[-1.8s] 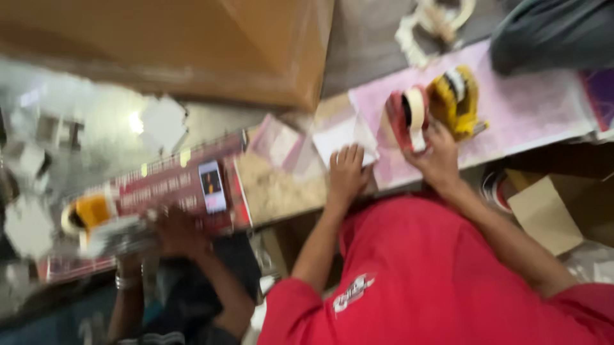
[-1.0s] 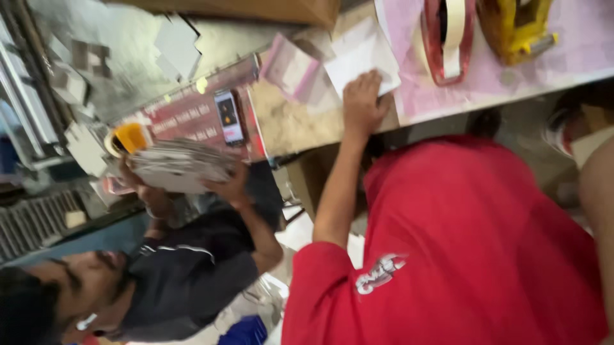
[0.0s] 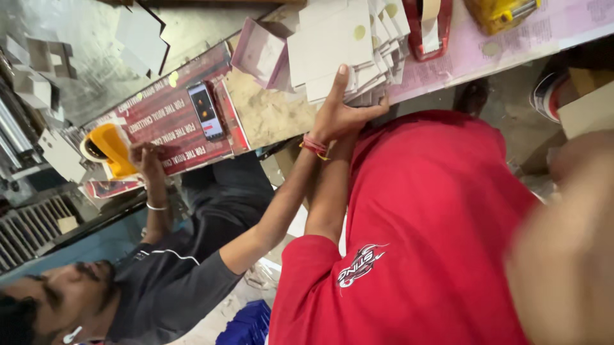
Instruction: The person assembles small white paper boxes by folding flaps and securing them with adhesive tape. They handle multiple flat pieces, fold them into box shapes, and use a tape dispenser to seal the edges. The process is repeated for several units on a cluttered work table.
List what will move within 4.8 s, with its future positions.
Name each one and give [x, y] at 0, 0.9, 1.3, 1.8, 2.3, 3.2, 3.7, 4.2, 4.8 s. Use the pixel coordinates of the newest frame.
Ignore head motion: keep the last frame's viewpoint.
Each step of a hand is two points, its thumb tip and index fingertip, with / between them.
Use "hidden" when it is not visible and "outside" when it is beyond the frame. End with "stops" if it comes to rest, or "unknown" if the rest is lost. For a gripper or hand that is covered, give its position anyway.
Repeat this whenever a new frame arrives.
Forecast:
left hand: [338, 68]/[377, 79] [406, 124]/[408, 102] [388, 103]/[385, 89] [344, 83]/[323, 68] [347, 80]/[324, 67] [310, 104]/[292, 107] [270, 120]/[257, 120] [271, 120]/[255, 119] [267, 125]/[252, 125]
right hand: [556, 312]/[501, 261] [449, 60]/[473, 28] [452, 65]/[482, 24] [443, 71]/[466, 24] [434, 52]/[458, 16] [441, 20]/outside [450, 5]/outside [434, 14]/outside [434, 10]/outside

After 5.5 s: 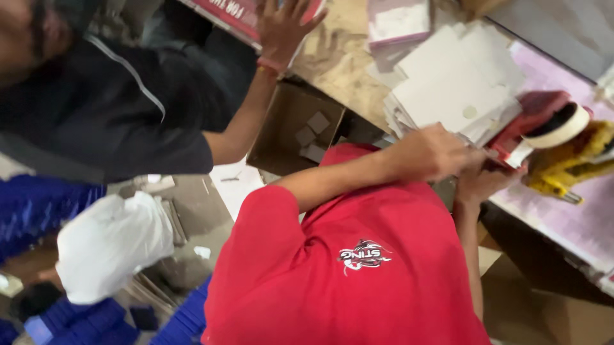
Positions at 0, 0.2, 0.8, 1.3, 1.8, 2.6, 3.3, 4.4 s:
white die-cut cardboard box blank: [441, 84] [441, 84] [450, 77] [448, 78] [449, 78] [485, 98] [475, 155] [502, 172]
left hand: [458, 167]/[483, 153] [441, 118]/[439, 86] [431, 83]/[408, 49] [436, 66]/[417, 41] [435, 65]/[423, 42] [442, 85]/[437, 69] [458, 134]/[466, 117] [462, 137]/[469, 150]
right hand: [487, 145]/[527, 150] [483, 148]/[525, 155] [493, 142]/[527, 147] [499, 144]/[541, 148] [495, 145]/[540, 149] [492, 187]/[524, 173] [494, 184]/[514, 162] [575, 179]/[587, 128]

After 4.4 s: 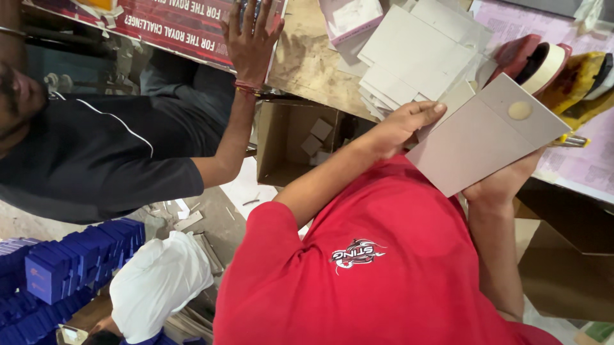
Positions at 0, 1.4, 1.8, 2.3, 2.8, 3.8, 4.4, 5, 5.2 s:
white die-cut cardboard box blank: [485, 134] [504, 91] [509, 87] [475, 70] [463, 38] [471, 48] stops
left hand: [439, 109]/[451, 120] [465, 156]/[488, 138] [464, 132]/[479, 110] [420, 65]/[421, 29] [446, 54]/[468, 12] [457, 54]/[485, 26] [455, 54]/[478, 26] [455, 54]/[481, 26] [456, 57]/[483, 29]
right hand: [553, 123]/[550, 67] [478, 144]/[540, 101] [519, 119]/[580, 95] [499, 75]/[522, 76] [495, 61]/[503, 45] [491, 61]/[506, 62] [478, 62]/[485, 45] [481, 65]/[486, 46] [482, 67]/[482, 47]

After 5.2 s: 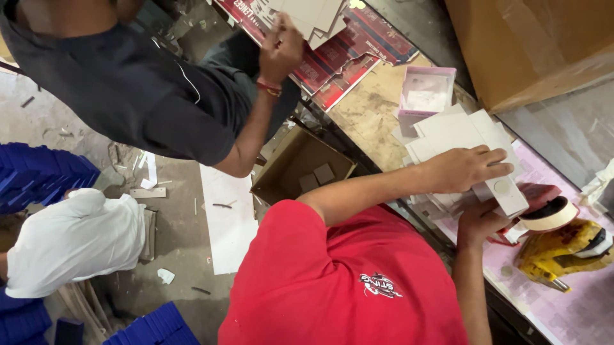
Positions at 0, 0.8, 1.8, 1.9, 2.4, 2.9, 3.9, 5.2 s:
white die-cut cardboard box blank: [497, 178] [495, 183] [465, 182] [466, 181] [482, 160] [475, 167] [497, 176] [456, 157]
left hand: [482, 176]/[511, 167] [463, 164]/[479, 155] [450, 167]/[460, 151] [453, 166]/[462, 152] [460, 165]/[464, 171] [455, 162]/[461, 175] [473, 180]/[479, 171] [422, 125]/[416, 121]
right hand: [498, 194]/[503, 179] [506, 200]/[548, 188] [480, 192]/[492, 178] [480, 190]/[494, 178] [501, 182]/[546, 170] [497, 184]/[520, 175] [469, 184]/[502, 169] [407, 221]/[410, 218]

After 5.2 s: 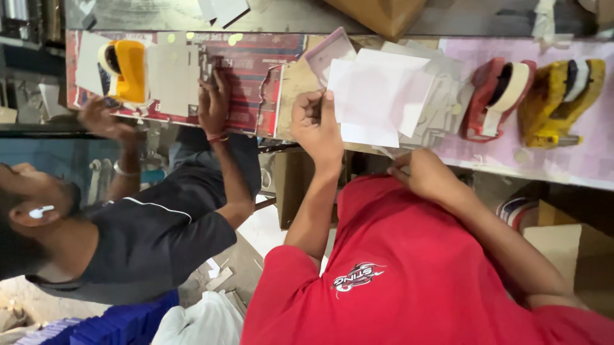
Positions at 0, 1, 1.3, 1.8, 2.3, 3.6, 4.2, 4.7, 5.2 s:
white die-cut cardboard box blank: [376, 98] [413, 102] [399, 99] [408, 108] [406, 110] [401, 106] [407, 104] [405, 107] [402, 107]
small piece of masking tape: hidden hidden hidden hidden hidden [490, 134] [522, 129] [518, 148] [502, 170]
small piece of masking tape: hidden hidden hidden hidden hidden hidden hidden [489, 135] [474, 170]
left hand: [328, 95]/[322, 95] [395, 107]/[390, 93] [400, 104]/[398, 95] [418, 122]/[417, 100] [424, 124]/[424, 89] stops
right hand: [391, 172]/[393, 168] [437, 122]/[443, 86] [421, 118]/[420, 94] [409, 114]/[434, 95] [410, 114]/[422, 93] [491, 138]/[490, 141] [486, 145]/[526, 133] [483, 146]/[510, 143] [469, 176]/[499, 164]

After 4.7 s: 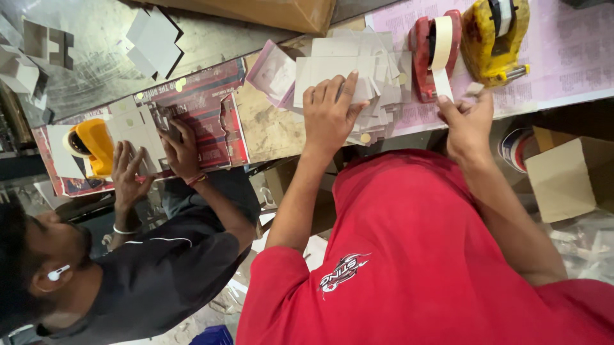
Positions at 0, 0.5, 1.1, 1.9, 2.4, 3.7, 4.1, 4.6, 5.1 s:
white die-cut cardboard box blank: [345, 92] [342, 93] [343, 86] [320, 78] [339, 86] [339, 92] [340, 92] [340, 96] [340, 98]
small piece of masking tape: [474, 89] [464, 116] [395, 61] [393, 38] [352, 55] [352, 45] [352, 46] [383, 39] [377, 39]
small piece of masking tape: [442, 86] [439, 125] [375, 72] [379, 51] hidden [355, 61] [355, 62] [377, 58] [377, 85]
left hand: [368, 102]/[354, 72] [368, 101]/[355, 71] [363, 97]/[350, 66] [285, 70]/[290, 59] [323, 86]/[310, 68] [362, 104]/[346, 71] [364, 104]/[349, 73] [362, 105]/[354, 76] [363, 104]/[353, 76]
right hand: [441, 99]/[465, 86] [437, 132]/[460, 112] [368, 94]/[393, 57] [363, 90]/[396, 32] [366, 77]/[355, 48] [352, 102]/[363, 40] [352, 101]/[365, 41] [386, 102]/[396, 32] [379, 85]/[385, 32]

